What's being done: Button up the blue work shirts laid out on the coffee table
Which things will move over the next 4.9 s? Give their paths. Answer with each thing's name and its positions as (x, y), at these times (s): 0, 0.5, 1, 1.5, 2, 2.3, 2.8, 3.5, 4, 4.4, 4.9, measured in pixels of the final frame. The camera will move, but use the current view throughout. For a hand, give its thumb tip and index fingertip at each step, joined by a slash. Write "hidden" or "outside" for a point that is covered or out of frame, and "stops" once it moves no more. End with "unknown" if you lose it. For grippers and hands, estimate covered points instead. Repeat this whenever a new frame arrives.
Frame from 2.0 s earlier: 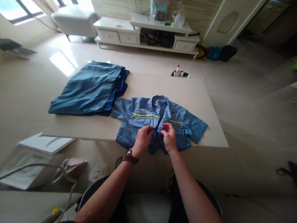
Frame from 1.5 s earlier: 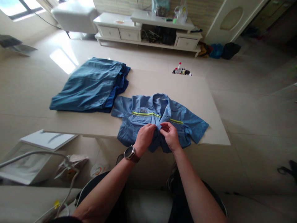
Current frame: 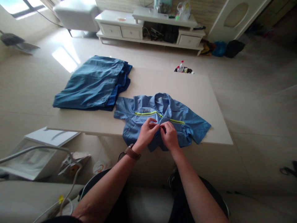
left hand: (161, 126)/(157, 123) (159, 126)/(154, 123) (160, 127)/(159, 128) (157, 124)/(157, 128) (161, 129)/(160, 130) (159, 129)/(161, 128) (158, 131)/(162, 130) (161, 124)/(163, 123) (157, 126)/(160, 126) stops
right hand: (161, 127)/(159, 129) (161, 127)/(159, 130) (163, 126)/(162, 129) (163, 126)/(162, 128) (163, 125)/(164, 127) (164, 125)/(165, 126) (171, 122)/(172, 120) (166, 124)/(171, 120) (163, 126)/(164, 120) (162, 127)/(164, 123) (162, 127)/(161, 128)

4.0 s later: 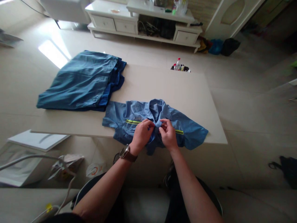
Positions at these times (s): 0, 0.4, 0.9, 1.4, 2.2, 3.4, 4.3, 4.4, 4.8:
blue short-sleeved work shirt with yellow stripe: (154, 126) (154, 127) (154, 127) (154, 127) (155, 128) (154, 137) (149, 113) (149, 114) (151, 116)
left hand: (152, 127)/(155, 127) (152, 129)/(155, 130) (153, 129)/(155, 129) (157, 127)/(152, 123) (157, 129)/(146, 121) (123, 125)/(124, 124) (144, 115)/(144, 106) (143, 121)/(143, 112) (142, 134)/(145, 123)
right hand: (159, 128)/(160, 121) (157, 129)/(159, 124) (157, 129)/(156, 130) (158, 128)/(158, 130) (159, 127)/(159, 129) (187, 133)/(188, 135) (171, 118)/(171, 112) (173, 124)/(172, 118) unknown

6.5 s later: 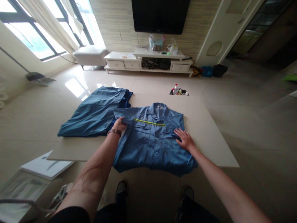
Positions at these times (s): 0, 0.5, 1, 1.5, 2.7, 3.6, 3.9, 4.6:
blue short-sleeved work shirt with yellow stripe: (155, 139) (156, 138) (156, 138) (156, 135) (156, 146) (160, 135) (159, 134) (186, 129)
right hand: (176, 139)/(173, 131) (176, 139)/(173, 131) (176, 139)/(174, 131) (186, 131)/(187, 129) (222, 157)/(221, 156) (177, 152)/(176, 144) (161, 149)/(158, 139) (174, 143)/(175, 135)

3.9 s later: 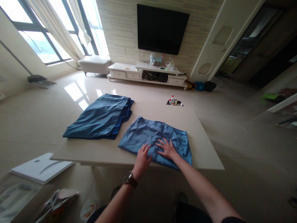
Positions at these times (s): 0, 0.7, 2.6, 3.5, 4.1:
blue short-sleeved work shirt with yellow stripe: (157, 140) (181, 136) (195, 126) stops
blue short-sleeved work shirt with yellow stripe: (97, 117) (97, 117) (96, 117) (162, 143) outside
left hand: (149, 155)/(151, 145) (155, 158)/(156, 153) (149, 166)/(150, 164) (88, 156)/(91, 154) unknown
right hand: (158, 152)/(156, 144) (170, 148)/(171, 140) (105, 127)/(107, 127) unknown

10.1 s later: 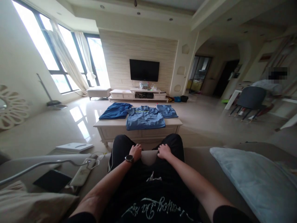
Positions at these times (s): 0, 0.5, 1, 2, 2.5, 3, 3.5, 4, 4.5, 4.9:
left hand: (140, 154)/(141, 153) (143, 154)/(142, 156) (139, 149)/(138, 150) (137, 148)/(136, 150) (139, 149)/(137, 145) (137, 152)/(136, 148) (139, 150)/(138, 150) (140, 150)/(138, 146) stops
right hand: (158, 154)/(158, 151) (157, 153)/(158, 154) (164, 147)/(163, 147) stops

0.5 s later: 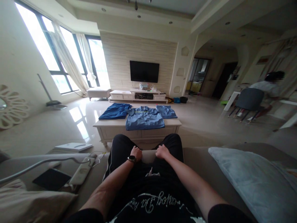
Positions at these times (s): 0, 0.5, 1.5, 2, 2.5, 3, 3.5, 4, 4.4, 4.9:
left hand: (142, 154)/(141, 156) (138, 149)/(137, 150) (136, 148)/(135, 150) (138, 149)/(136, 145) (136, 151)/(135, 148) (138, 150)/(137, 150) (139, 150)/(137, 146) (138, 150)/(137, 148) (138, 150)/(137, 147) (139, 152)/(138, 149)
right hand: (156, 153)/(157, 154) (163, 147)/(162, 147) stops

